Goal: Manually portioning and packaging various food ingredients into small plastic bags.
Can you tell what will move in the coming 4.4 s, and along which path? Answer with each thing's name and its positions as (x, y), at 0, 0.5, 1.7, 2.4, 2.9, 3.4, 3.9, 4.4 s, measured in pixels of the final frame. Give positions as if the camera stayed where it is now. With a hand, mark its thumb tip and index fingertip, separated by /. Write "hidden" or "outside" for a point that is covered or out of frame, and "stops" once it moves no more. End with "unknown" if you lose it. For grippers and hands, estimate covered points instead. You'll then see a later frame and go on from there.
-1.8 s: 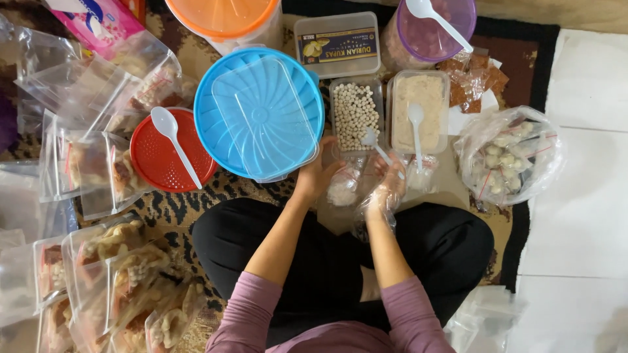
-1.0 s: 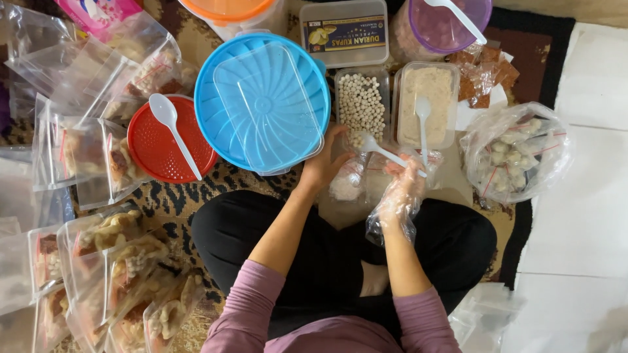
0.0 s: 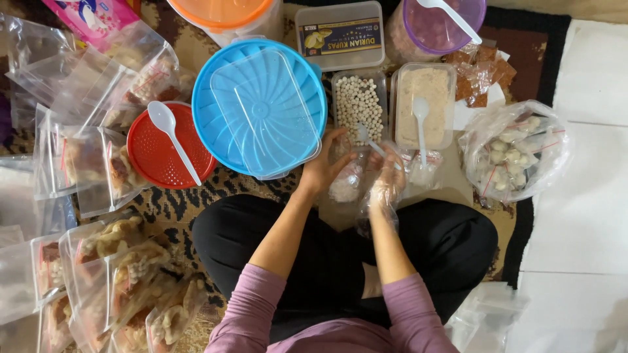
white plastic spoon: (375, 146) (395, 153) (372, 147) (380, 148) (364, 157) (379, 152) (358, 121) (358, 121)
small zip bag of white balls: (341, 148) (344, 147) (337, 144) (340, 144) (344, 147) (342, 145) (343, 146) (362, 157)
left hand: (356, 155)/(345, 130) (358, 156)/(349, 128) (353, 149)/(339, 124) (353, 152)/(344, 126) (356, 156)/(349, 131) (352, 155)/(344, 129) (356, 158)/(345, 130) (369, 169)/(364, 151)
right hand: (393, 154)/(385, 147) (423, 167)/(414, 157) (387, 150)/(382, 143) (402, 159)/(396, 152) (366, 160)/(367, 153) (393, 169)/(389, 157) (368, 176)/(366, 154) (371, 160)/(372, 156)

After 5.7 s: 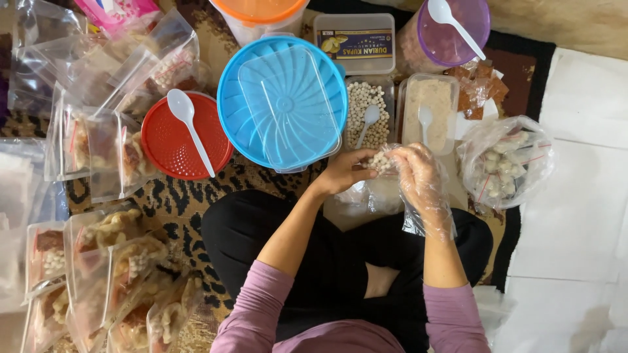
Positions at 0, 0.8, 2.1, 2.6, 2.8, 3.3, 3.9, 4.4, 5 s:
white plastic spoon: (367, 125) (367, 125) (367, 125) (367, 125) (374, 124) (381, 134) (388, 151) (407, 158) (399, 161)
small zip bag of white balls: (383, 162) (377, 159) (366, 145) (357, 135) (357, 134) (356, 135) (357, 138) (357, 143) (361, 150)
left hand: (380, 175)/(382, 153) (379, 169)/(381, 153) (379, 159)/(373, 132) (365, 137)/(362, 117) (365, 139)/(361, 119) (364, 140)/(356, 121) (370, 145)/(358, 124) (369, 150)/(360, 126) (377, 158)/(372, 135)
right hand: (394, 156)/(388, 155) (388, 160)/(386, 158) (395, 152)/(390, 142) (356, 150)/(360, 150) (359, 152)/(363, 148) (376, 155)/(376, 146) (407, 157)/(399, 152) (432, 171)/(424, 163) (410, 167)/(405, 165)

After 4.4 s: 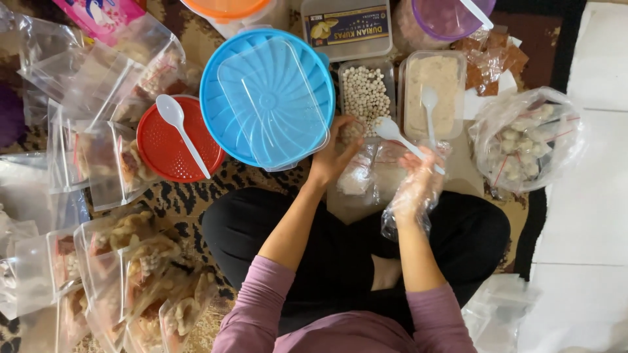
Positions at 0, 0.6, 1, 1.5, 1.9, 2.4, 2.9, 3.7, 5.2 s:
white plastic spoon: (407, 144) (389, 151) (386, 112) (368, 100) (368, 100) (368, 100) (368, 100) (368, 100) (399, 139)
small zip bag of white balls: (350, 132) (354, 140) (348, 135) (361, 141) (368, 141) (360, 138) (355, 133) (351, 130) (348, 131)
left hand: (364, 139)/(353, 115) (372, 147)/(365, 123) (364, 138)/(352, 126) (373, 150)/(366, 133) (371, 154)/(368, 129) (375, 146)/(369, 135) (373, 146)/(361, 115) (364, 136)/(357, 116) (362, 141)/(352, 116)
right hand: (434, 157)/(426, 149) (400, 157)/(396, 156) (388, 144)/(380, 126) (369, 143)/(375, 128) (376, 128)/(378, 130) (369, 131)/(372, 131) (369, 133)/(368, 136) (359, 145)/(361, 146) (424, 157)/(415, 142)

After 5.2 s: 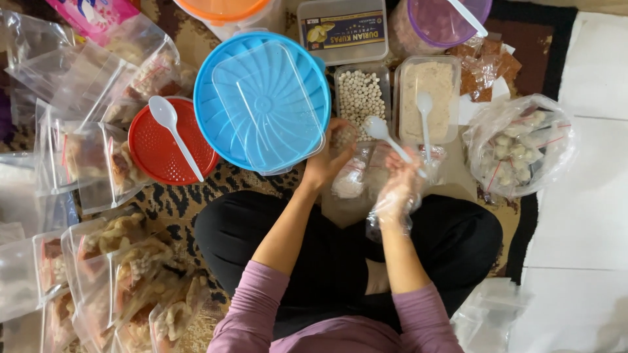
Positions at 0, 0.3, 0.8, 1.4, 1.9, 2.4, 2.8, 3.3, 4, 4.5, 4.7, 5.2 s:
white plastic spoon: (394, 145) (401, 149) (392, 151) (359, 119) stops
small zip bag of white balls: (343, 136) (346, 141) (345, 141) (343, 142) (376, 194) (375, 279) (378, 301) (369, 306) (370, 262) (359, 165) (358, 156) (358, 156)
left hand: (358, 147)/(348, 122) (360, 151)/(354, 124) (359, 149)/(351, 123) (364, 148)/(353, 125) (379, 205)/(376, 188) (369, 285)/(375, 273) (383, 304)/(379, 283) (381, 312)/(376, 275) (372, 253)/(367, 243) (354, 153)/(357, 152) (355, 143)/(355, 143) (356, 146)/(359, 145)
right hand: (419, 163)/(410, 148) (437, 158)/(420, 148) (415, 157)/(401, 155) (358, 149)/(355, 154) (387, 179)/(390, 174) (383, 273)/(386, 267) (382, 301)/(388, 292) (386, 308)/(386, 297) (370, 263)/(373, 252) (361, 154)/(360, 154) (357, 142)/(359, 142) (356, 141)/(357, 144)

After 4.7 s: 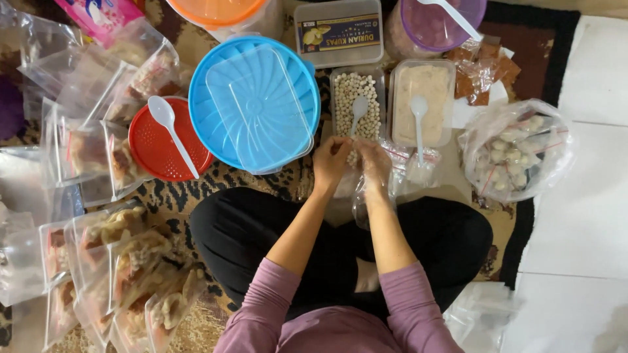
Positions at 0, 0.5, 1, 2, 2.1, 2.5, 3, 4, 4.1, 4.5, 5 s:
small zip bag of white balls: (352, 155) (353, 157) (355, 158) (350, 269) (350, 274) (348, 282) stops
left hand: (350, 142)/(350, 142) (351, 145)/(354, 145) (359, 147)/(360, 146) (350, 278)/(347, 271) (351, 284)/(348, 277) (354, 294)/(350, 286) (351, 296)/(349, 287) (347, 298)/(346, 293) (345, 296)/(344, 292) (344, 291)/(343, 288) (338, 285)/(342, 281)
right hand: (350, 141)/(353, 141) (351, 140)/(353, 143) (357, 144)/(356, 143) (358, 278)/(361, 269) (358, 282)/(360, 276) (348, 300)/(352, 297) (349, 301)/(353, 295) (355, 298)/(364, 297) (349, 294)/(358, 292) (348, 297)/(352, 296) (350, 296)/(351, 294)

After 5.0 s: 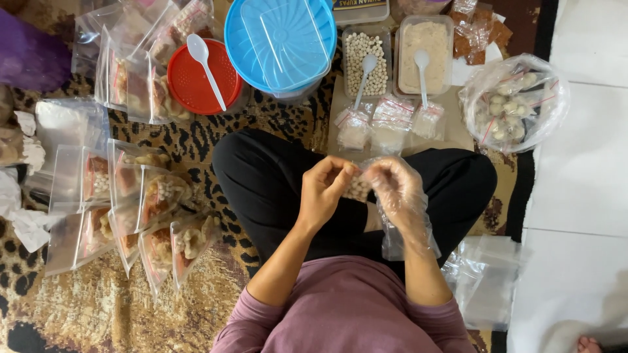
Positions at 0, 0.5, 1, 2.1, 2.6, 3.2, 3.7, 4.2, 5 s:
small zip bag of white balls: (358, 184) (359, 171) (345, 172) (259, 107) (249, 51) stops
clear rectangular lid: (285, 39) (285, 39) (285, 39) (284, 34) (334, 51) (390, 74) (364, 63) (370, 55) (370, 55)
left hand: (353, 168)/(356, 168) (364, 186)/(357, 186) (356, 189)/(345, 184) (266, 106)/(254, 90) (247, 39)/(219, 9) (333, 130)/(327, 119) (342, 96)/(337, 83) (343, 90)/(337, 78) (343, 112)/(346, 117)
right hand: (364, 169)/(364, 176) (369, 156)/(368, 164) (343, 169)/(350, 163) (320, 57)/(327, 71) (359, 79)/(364, 83) (407, 105)/(413, 109) (382, 95)/(383, 92) (408, 118)/(407, 109) (427, 121)/(432, 121)

